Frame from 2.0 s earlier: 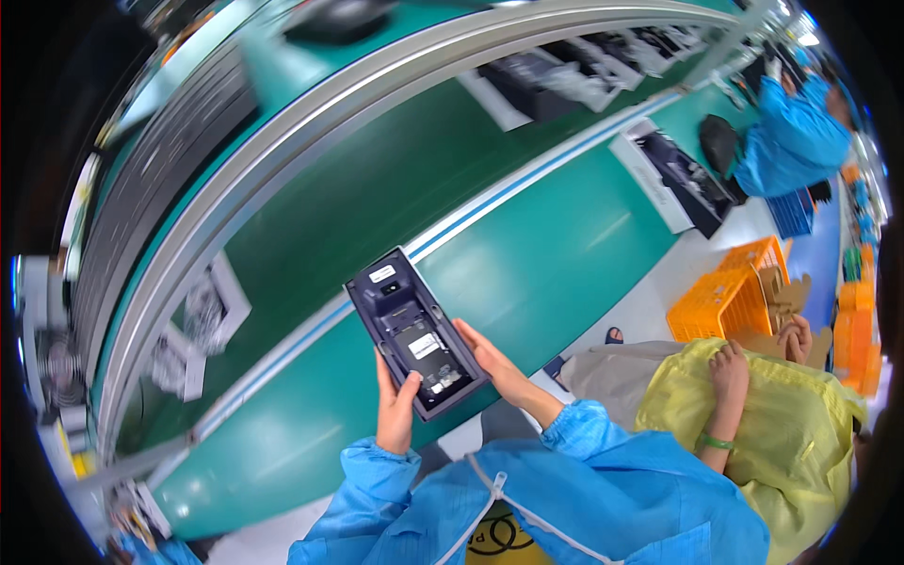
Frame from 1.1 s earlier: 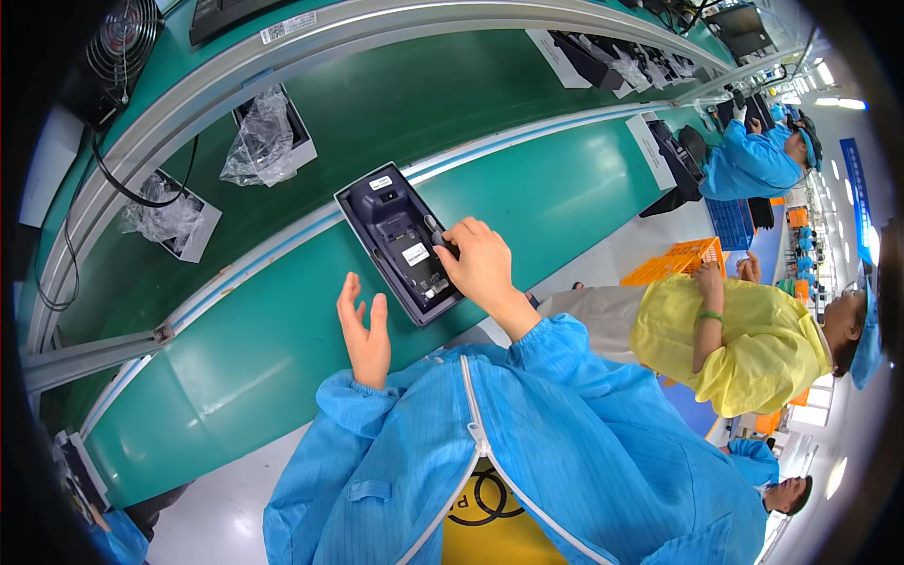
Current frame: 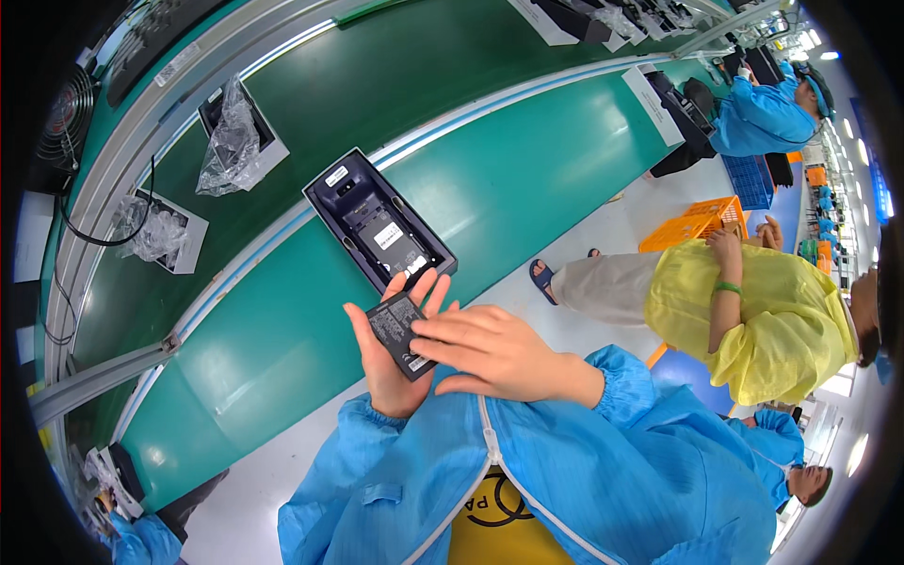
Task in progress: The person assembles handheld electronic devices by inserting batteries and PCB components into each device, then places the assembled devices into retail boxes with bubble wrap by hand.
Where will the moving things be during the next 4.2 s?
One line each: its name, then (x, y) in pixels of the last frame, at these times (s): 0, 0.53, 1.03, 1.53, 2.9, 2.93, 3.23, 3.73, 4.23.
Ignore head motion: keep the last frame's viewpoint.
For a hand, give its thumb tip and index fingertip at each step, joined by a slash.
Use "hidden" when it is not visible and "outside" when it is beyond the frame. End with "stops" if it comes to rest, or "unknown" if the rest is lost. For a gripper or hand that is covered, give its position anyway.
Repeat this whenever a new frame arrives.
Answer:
dark box insert tray: (380, 233) (380, 233) (380, 233) (380, 233) (348, 238) (347, 239) (348, 239) (374, 250) (384, 230)
flat black battery: (405, 335) (513, 278) (522, 256) (521, 262) (500, 373) (499, 373) (492, 371) (515, 353) (395, 238)
left hand: (345, 307)/(408, 270) (420, 354)/(431, 337) (406, 312)/(352, 295) (405, 310)/(344, 293) (374, 290)/(338, 248) (373, 289)/(338, 248) (372, 290)/(340, 247) (392, 282)/(364, 245) (341, 327)/(329, 294)
right hand: (446, 376)/(426, 344) (546, 280)/(532, 271) (556, 255)/(541, 250) (552, 264)/(538, 256) (519, 385)/(521, 375) (518, 384)/(520, 374) (511, 382)/(511, 370) (532, 374)/(543, 358) (436, 254)/(423, 236)

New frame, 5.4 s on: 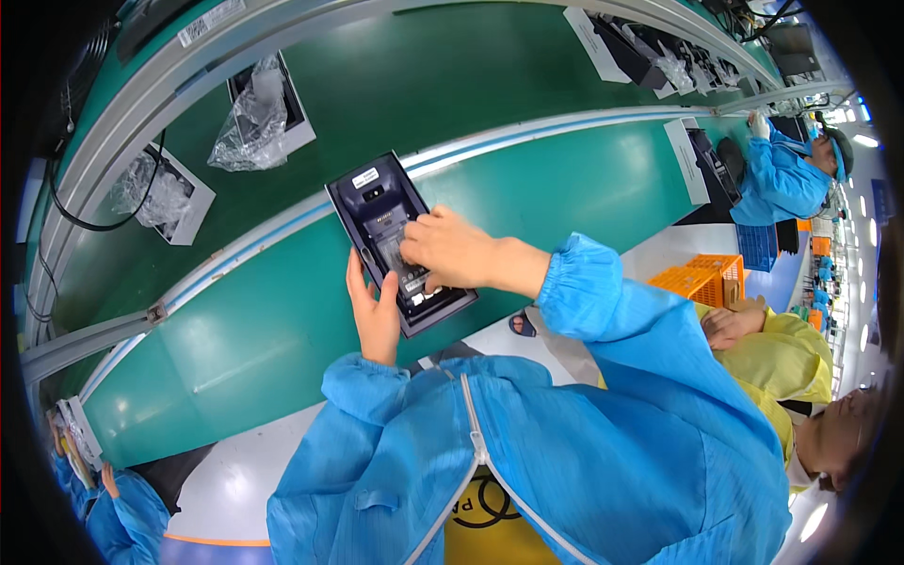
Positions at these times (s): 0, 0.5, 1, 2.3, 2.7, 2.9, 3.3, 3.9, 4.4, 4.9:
dark box insert tray: (401, 247) (401, 247) (401, 247) (284, 264) (288, 271) stops
dark handheld terminal: (391, 237) (391, 237) (401, 246) (234, 354) (276, 316) (282, 320) (278, 313) (308, 271) (311, 261) (325, 269)
flat black battery: (400, 260) (406, 265) (412, 264) (258, 381) (296, 343) (307, 346) (301, 329) (289, 276) hidden hidden
dark battery cover with logo: hidden hidden hidden (380, 189) (380, 189) (383, 197) (397, 187) (351, 274) (347, 265) (363, 273)
left hand: (391, 275)/(354, 247) (388, 268)/(340, 248) (388, 216)/(362, 166) (192, 332)/(154, 285) (249, 297)/(209, 249) (259, 305)/(212, 261) (248, 303)/(198, 260) (269, 262)/(216, 227) (279, 247)/(223, 220) (285, 258)/(229, 229)
right hand: (430, 288)/(417, 259) (427, 292)/(412, 268) (499, 271)/(497, 249) (320, 277)/(322, 239) (370, 221)/(369, 204) (388, 211)/(368, 172) (398, 195)/(399, 174) (367, 266)/(364, 238) (363, 261)/(366, 229) (371, 275)/(381, 217)

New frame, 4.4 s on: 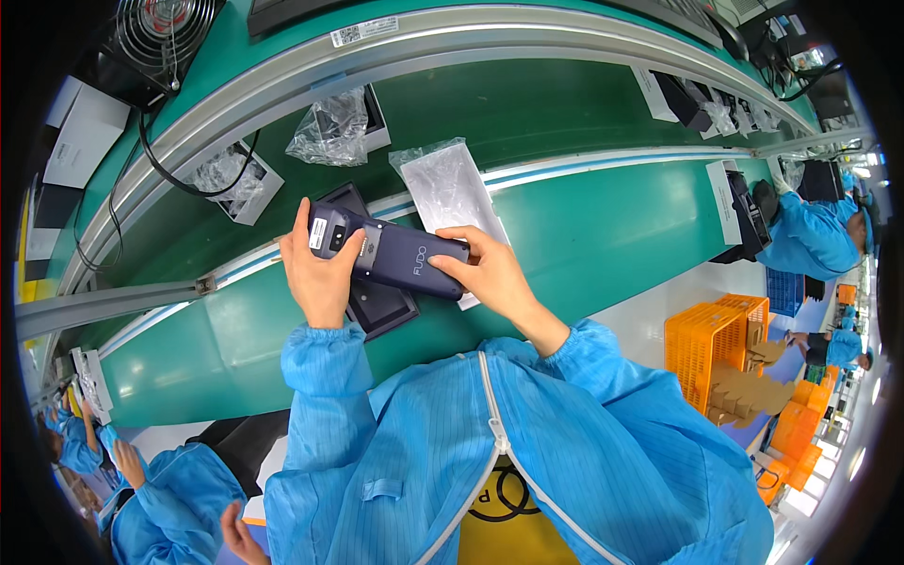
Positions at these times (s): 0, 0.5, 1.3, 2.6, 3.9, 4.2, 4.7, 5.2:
white retail box: (455, 209) (455, 209) (455, 209) (455, 209) (461, 218) (462, 234) (462, 232) (495, 158)
dark box insert tray: (364, 268) (364, 268) (364, 268) (364, 268) (449, 215) (453, 234) (454, 234) (490, 164)
dark handheld terminal: (386, 253) (397, 262) (405, 271) (365, 257) (449, 210) (450, 226) (452, 227) (489, 159)
dark battery cover with logo: (420, 261) (431, 271) (433, 302) (376, 282) (450, 237) (460, 257) (461, 258) (489, 191)
clear plastic wrap bag: (441, 186) (441, 186) (441, 186) (549, 244) (618, 266) (466, 196) (452, 228) (497, 156)
left hand: (360, 236)/(306, 201) (365, 246)/(313, 210) (393, 253)/(354, 197) (345, 250)/(307, 218) (435, 260)/(408, 229) (442, 261)/(414, 241) (439, 265)/(411, 251) (466, 188)/(450, 163)
right hand: (439, 259)/(443, 231) (443, 273)/(456, 222) (469, 310)/(460, 273) (562, 240)/(562, 214) (623, 267)/(616, 246) (481, 226)/(460, 208) (494, 260)/(493, 215) (517, 190)/(525, 163)

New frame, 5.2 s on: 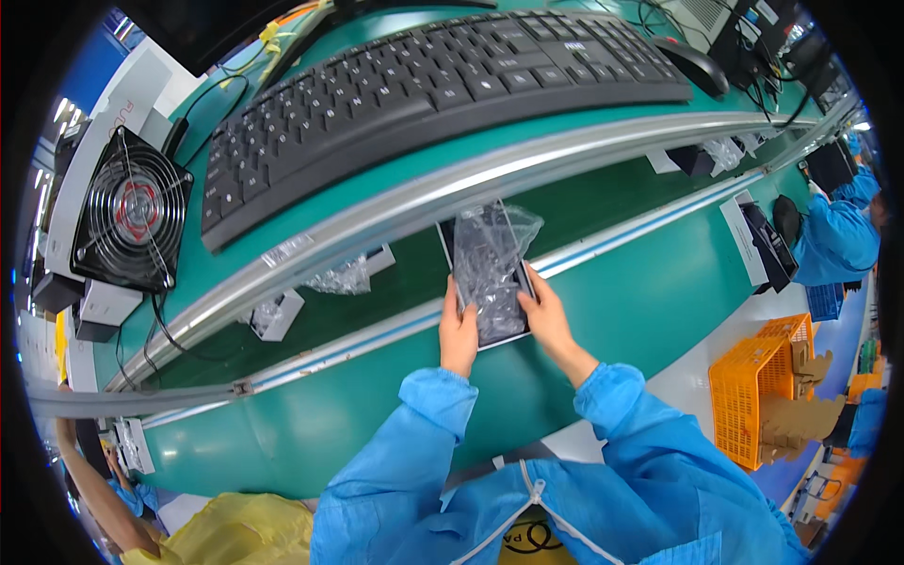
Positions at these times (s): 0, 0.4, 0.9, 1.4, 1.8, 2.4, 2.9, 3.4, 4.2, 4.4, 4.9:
white retail box: (489, 271) (395, 294) (318, 313) (243, 328) hidden hidden hidden hidden hidden hidden hidden
dark box insert tray: (489, 274) (393, 292) (315, 307) hidden hidden hidden hidden hidden hidden hidden hidden
white retail box: (744, 242) (744, 242) (744, 242) (744, 242) (744, 242) (744, 242) (745, 244) (654, 290) (524, 316) stops
dark box insert tray: (768, 246) (768, 246) (768, 246) (768, 246) (768, 246) (768, 246) (763, 254) (685, 297) (559, 328) stops
dark handheld terminal: hidden hidden hidden hidden (780, 252) (780, 252) (773, 245) (691, 290) (553, 323) stops
dark battery cover with logo: hidden hidden hidden hidden hidden hidden hidden hidden hidden (487, 263) (587, 219)
left hand: (468, 302)/(451, 277) (394, 276)/(367, 258) (310, 342)/(275, 326) (426, 454)/(396, 432) (419, 411)/(411, 377) (638, 341)/(631, 307) (756, 250)/(721, 239) (654, 299)/(628, 284) (487, 348)/(461, 339) (488, 363)/(468, 347) (514, 399)/(495, 383)
right hand: (520, 294)/(525, 263) (446, 223)/(445, 213) (328, 281)/(329, 273) (263, 336)/(264, 321) (621, 426)/(631, 411) (773, 392)/(758, 383) (765, 244)/(749, 237) (690, 299)/(667, 272) (549, 272)/(540, 244) (492, 263)/(481, 245) (614, 202)/(603, 197)

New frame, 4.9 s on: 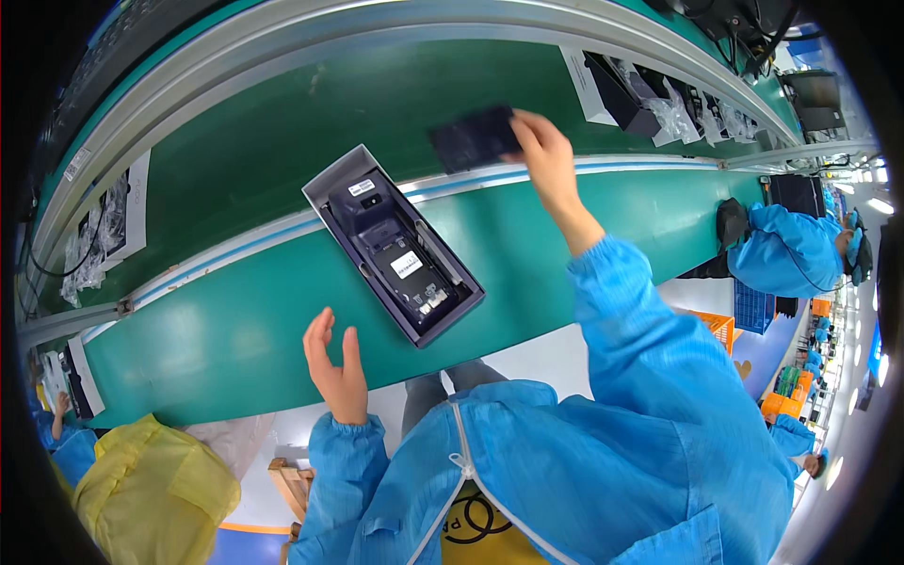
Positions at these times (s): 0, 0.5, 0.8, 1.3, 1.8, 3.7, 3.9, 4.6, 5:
dark box insert tray: (400, 258) (411, 267) (436, 273) (445, 280) (445, 280) (379, 277) (379, 270) (383, 270) (393, 269)
dark handheld terminal: (394, 249) (399, 244) (429, 257) (430, 262) (430, 262) hidden hidden hidden hidden
dark battery cover with logo: (475, 140) (498, 227) stops
flat black battery: hidden hidden (467, 264) (572, 362) (570, 394) (580, 291) (572, 288) (560, 279) (553, 278)
left hand: (351, 331)/(331, 310) (442, 281)/(413, 216) (432, 293)/(387, 222) (465, 362)/(457, 311) (449, 347)/(508, 330) (381, 334)/(351, 299) stops
right hand: (511, 126)/(503, 120) (531, 243)/(537, 221) (499, 311)/(501, 262) (526, 331)/(505, 317) (546, 410)/(538, 396) (583, 281)/(589, 266) (585, 282)/(592, 267) stops

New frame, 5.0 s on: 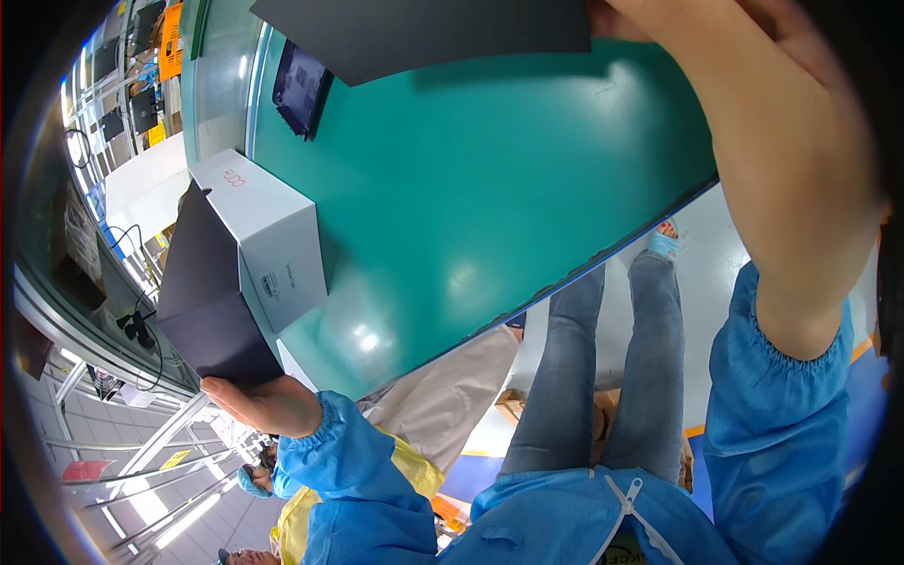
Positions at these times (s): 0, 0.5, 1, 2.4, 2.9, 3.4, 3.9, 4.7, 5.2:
dark box insert tray: (212, 294) (206, 296) (231, 290) (242, 255) stops
dark handheld terminal: hidden hidden (171, 270) (226, 253) stops
dark battery cover with logo: (302, 88) (302, 88) (302, 88) (302, 88) (313, 97) (143, 143) (148, 369) (222, 284) (239, 278)
flat black battery: (431, 31) (410, 35) hidden (151, 333) (125, 344) (125, 344) (125, 344) hidden hidden
left hand: (200, 385)/(196, 346) (194, 385)/(190, 344) (250, 348)/(230, 314) (278, 269)/(272, 252) (213, 334)/(222, 320) (142, 437)/(156, 349) (156, 357)/(157, 296) (232, 338)/(237, 311) (278, 306)/(208, 242)

